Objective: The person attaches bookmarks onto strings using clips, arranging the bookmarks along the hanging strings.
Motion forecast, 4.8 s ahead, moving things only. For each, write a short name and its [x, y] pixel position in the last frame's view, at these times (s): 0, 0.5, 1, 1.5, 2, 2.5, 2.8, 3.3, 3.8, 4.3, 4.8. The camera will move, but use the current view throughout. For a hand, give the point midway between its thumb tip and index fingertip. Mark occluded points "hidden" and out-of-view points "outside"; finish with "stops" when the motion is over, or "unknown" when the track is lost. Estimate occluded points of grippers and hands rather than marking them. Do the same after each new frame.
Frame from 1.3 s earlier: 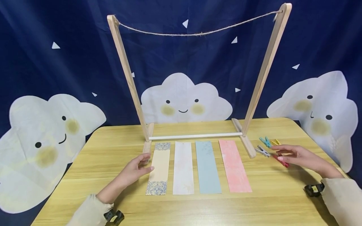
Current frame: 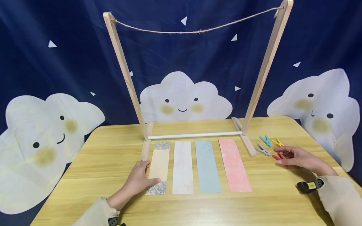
cream bookmark with patterned ends: [159, 166] [159, 168] [159, 167] [158, 168] [156, 167] [154, 167] [154, 161] [156, 149] [156, 135] [155, 124] [158, 110]
red clip: [281, 159] [280, 158] [282, 157] [281, 157] [280, 156] [278, 153] [277, 148] [256, 136] [230, 118] [216, 102] [201, 85]
left hand: [154, 171] [151, 173] [152, 174] [150, 173] [148, 170] [146, 167] [145, 161] [146, 152] [145, 139] [144, 130] [145, 119]
right hand: [277, 156] [276, 157] [280, 157] [278, 158] [276, 159] [276, 156] [273, 148] [253, 133] [228, 115] [214, 97] [198, 79]

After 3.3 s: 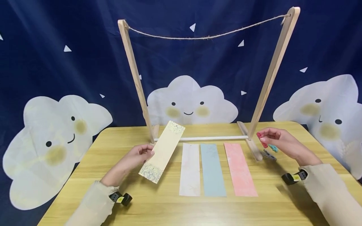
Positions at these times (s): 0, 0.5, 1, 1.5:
cream bookmark with patterned ends: [163, 151] [163, 137] [163, 126] [165, 112]
red clip: [262, 139] [236, 121] [223, 105] [208, 88]
left hand: [153, 153] [153, 140] [152, 131] [153, 121]
right hand: [259, 137] [234, 118] [221, 101] [206, 83]

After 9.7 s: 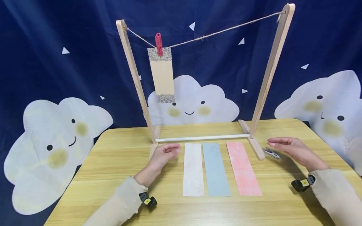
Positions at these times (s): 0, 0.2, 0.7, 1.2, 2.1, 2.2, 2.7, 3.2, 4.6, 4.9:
white bookmark: [193, 169] [193, 169] [193, 169] [194, 169] [194, 170] [193, 170] [191, 168] [189, 166] [183, 147] [186, 139]
gray clip: [271, 154] [271, 154] [271, 154] [272, 153] [270, 150] [271, 150] [271, 150] [272, 152] [257, 135] [249, 124]
left hand: [177, 149] [181, 154] [184, 157] [185, 159] [189, 163] [189, 163] [187, 165] [185, 163] [176, 143] [177, 136]
right hand: [270, 144] [269, 146] [270, 147] [269, 149] [265, 152] [265, 151] [265, 150] [267, 147] [256, 131] [246, 121]

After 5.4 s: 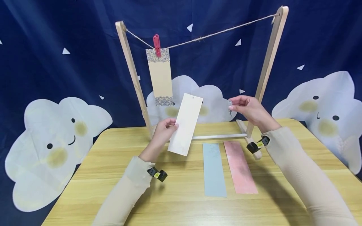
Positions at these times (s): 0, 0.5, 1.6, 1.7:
white bookmark: [186, 124] [187, 116] [188, 96] [188, 95]
gray clip: [230, 107] [224, 91] [198, 39] [197, 34]
left hand: [177, 124] [178, 116] [179, 98] [178, 96]
right hand: [228, 105] [223, 85] [197, 29] [194, 26]

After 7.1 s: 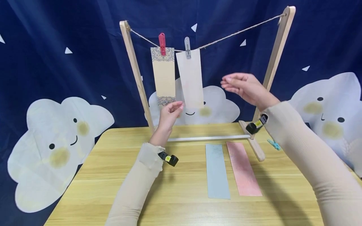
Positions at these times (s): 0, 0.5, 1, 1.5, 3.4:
left hand: [182, 104] [187, 122] [194, 134] [203, 149] [212, 160]
right hand: [225, 79] [244, 112] [263, 127] [285, 135] unknown

